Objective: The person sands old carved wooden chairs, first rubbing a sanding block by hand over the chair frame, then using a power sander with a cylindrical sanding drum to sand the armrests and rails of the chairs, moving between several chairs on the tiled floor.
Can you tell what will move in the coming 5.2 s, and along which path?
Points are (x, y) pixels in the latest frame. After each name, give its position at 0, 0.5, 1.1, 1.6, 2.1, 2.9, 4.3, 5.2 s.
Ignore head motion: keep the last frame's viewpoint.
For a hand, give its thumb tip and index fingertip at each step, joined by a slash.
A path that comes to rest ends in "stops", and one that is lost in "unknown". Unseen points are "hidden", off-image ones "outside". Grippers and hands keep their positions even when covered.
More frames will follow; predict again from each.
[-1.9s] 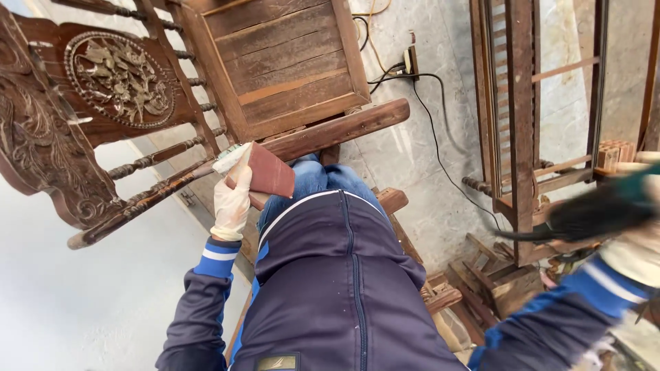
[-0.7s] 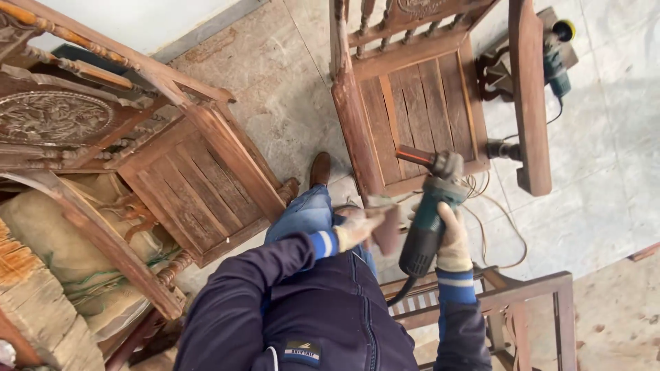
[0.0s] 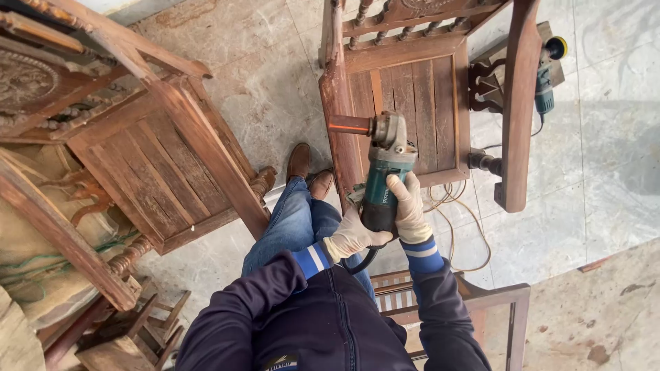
teal power sander with sanding drum: (387, 175) (394, 177) (368, 90) (365, 88) (368, 59) (361, 79) (352, 90) (347, 56)
folded reddish sandpaper: (357, 195) (363, 200) (347, 116) (346, 114) (346, 87) (341, 102) (332, 111) hidden
left hand: (391, 236)/(385, 201) (399, 236)/(384, 208) (375, 143)/(370, 126) (373, 135)/(369, 120) (374, 110)/(368, 89) (362, 126)/(363, 111) (352, 135)/(356, 124) (341, 114)/(347, 102)
right hand: (388, 183)/(378, 170) (404, 172)/(389, 164) (360, 95)/(367, 89) (356, 94)/(364, 84) (357, 61)/(364, 54) (350, 79)/(359, 73) (341, 90)/(351, 84) (332, 57)/(345, 52)

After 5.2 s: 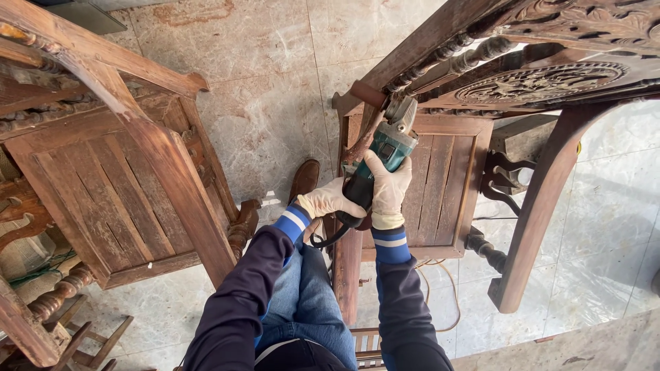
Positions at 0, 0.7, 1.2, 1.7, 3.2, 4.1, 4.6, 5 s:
teal power sander with sanding drum: (384, 153) (378, 169) (379, 180) (383, 179) (396, 165) (398, 171) (401, 162) (396, 175)
folded reddish sandpaper: hidden hidden (348, 193) (355, 198) (373, 188) (377, 196) (378, 189) (373, 199)
left hand: (362, 217)/(370, 197) (360, 229)/(369, 210) (367, 233)/(367, 207) (381, 236)/(380, 212) (412, 213)/(393, 194) (415, 219)/(396, 196) (418, 212)/(397, 184) (410, 224)/(391, 201)
right hand: (368, 155)/(383, 147) (364, 166)/(380, 158) (368, 178)/(377, 171) (374, 184)/(383, 171) (395, 174)/(393, 162) (395, 181)/(391, 171) (398, 172)/(395, 160) (392, 183)/(390, 175)

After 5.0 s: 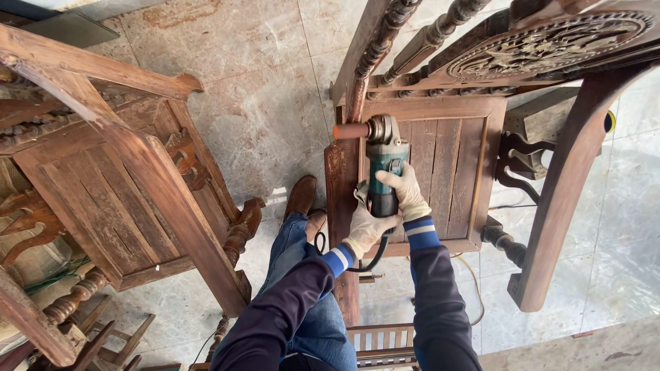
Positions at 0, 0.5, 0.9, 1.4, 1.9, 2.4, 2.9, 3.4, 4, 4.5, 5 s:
teal power sander with sanding drum: (385, 164) (378, 177) (375, 168) (372, 163) (381, 142) (392, 136) (392, 135) (388, 159) (386, 153) (393, 149) (389, 164)
folded reddish sandpaper: (361, 192) (354, 202) (348, 193) (341, 188) (347, 168) (358, 163) (362, 162) (365, 186) (365, 183) (367, 178) (360, 188)
left hand: (401, 217)/(383, 193) (392, 229)/(378, 203) (385, 225)/(369, 198) (372, 224)/(363, 193) (381, 208)/(371, 171) (394, 201)/(382, 168) (401, 192)/(382, 163) (403, 206)/(379, 184) (402, 198)/(376, 178) (404, 199)/(383, 181) (394, 220)/(376, 191)
right hand: (380, 174)/(381, 165) (369, 186)/(375, 174) (366, 175)/(372, 162) (361, 171)/(368, 161) (369, 150)/(379, 136) (382, 146)/(384, 136) (386, 147)/(384, 134) (385, 168)/(379, 154) (385, 164)/(377, 151) (392, 157)/(388, 144) (381, 171)/(383, 162)

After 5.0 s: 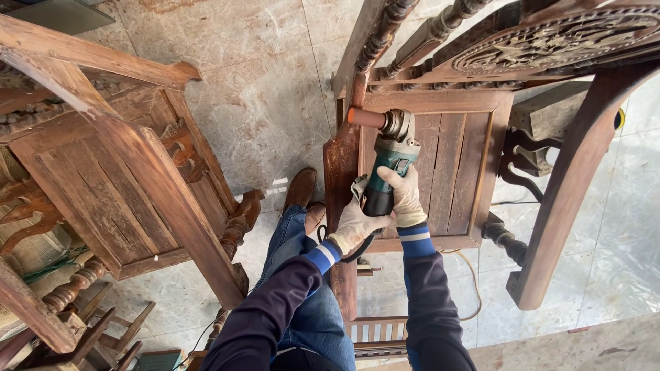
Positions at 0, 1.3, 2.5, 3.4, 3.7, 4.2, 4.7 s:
teal power sander with sanding drum: (389, 162) (370, 169) (374, 159) (362, 158) (358, 160) (352, 172) (357, 151)
folded reddish sandpaper: (359, 187) (341, 193) (341, 178) hidden hidden hidden hidden
left hand: (393, 220)/(375, 189) (369, 231)/(365, 204) (365, 217)/(366, 192) (343, 222)/(353, 209) (329, 223)/(339, 214) (321, 236)/(333, 221) (321, 224)/(332, 212)
right hand: (381, 170)/(383, 159) (355, 175)/(369, 164) (355, 160)/(373, 148) (334, 152)/(364, 148) (327, 154)/(355, 153) (322, 165)/(351, 165) (325, 142)/(354, 142)

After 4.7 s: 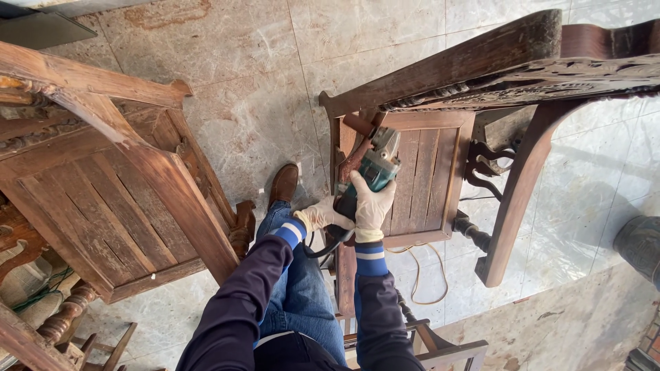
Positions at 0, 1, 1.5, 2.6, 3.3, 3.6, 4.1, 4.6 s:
teal power sander with sanding drum: (371, 174) (377, 172) (366, 200) (375, 193) (366, 207) (389, 180) (389, 177) (392, 174)
folded reddish sandpaper: hidden hidden (335, 215) hidden (340, 224) (363, 201) (371, 200) (374, 197)
left hand: (338, 236)/(343, 224) (352, 224)/(356, 208) (353, 252)/(354, 236) (365, 242)/(362, 225) (363, 255)/(358, 239) (392, 229)/(379, 208) (405, 217)/(383, 198) (407, 212)/(387, 200)
right hand: (356, 172)/(375, 170) (364, 171)/(382, 163) (356, 201)/(367, 195) (365, 197)/(375, 188) (356, 209)/(364, 201) (385, 185)/(388, 176) (386, 184)/(380, 174) (394, 180)/(386, 168)

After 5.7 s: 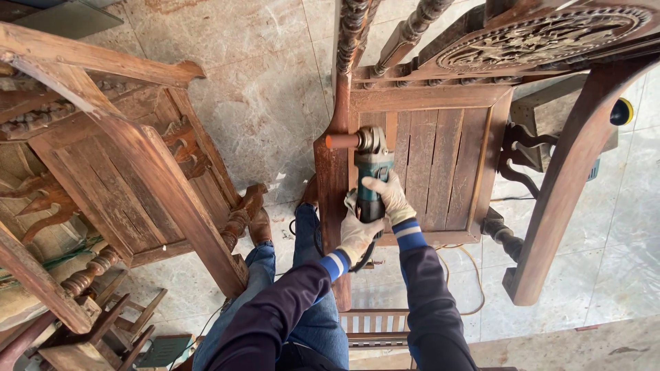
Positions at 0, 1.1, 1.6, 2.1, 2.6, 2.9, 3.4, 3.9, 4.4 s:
teal power sander with sanding drum: (372, 173) (377, 167) (372, 173) (368, 188) (376, 143) (375, 142) (372, 160) (374, 171) (363, 216)
folded reddish sandpaper: (351, 199) (350, 192) (347, 198) (344, 213) (347, 170) (348, 171) (347, 188) (345, 196) (340, 240)
left hand: (388, 218)/(371, 198) (386, 215)/(367, 188) (382, 221)/(367, 199) (378, 236)/(364, 215) (384, 197)/(368, 177) (386, 192)/(362, 166) (385, 210)/(369, 189) (375, 227)/(364, 209) (371, 268)/(362, 247)
right hand: (365, 179)/(366, 168) (368, 172)/(371, 161) (362, 177)/(367, 168) (358, 191)/(365, 182) (369, 146)/(372, 132) (368, 149)/(370, 134) (363, 164)/(367, 151) (361, 175)/(369, 163) (353, 218)/(361, 205)

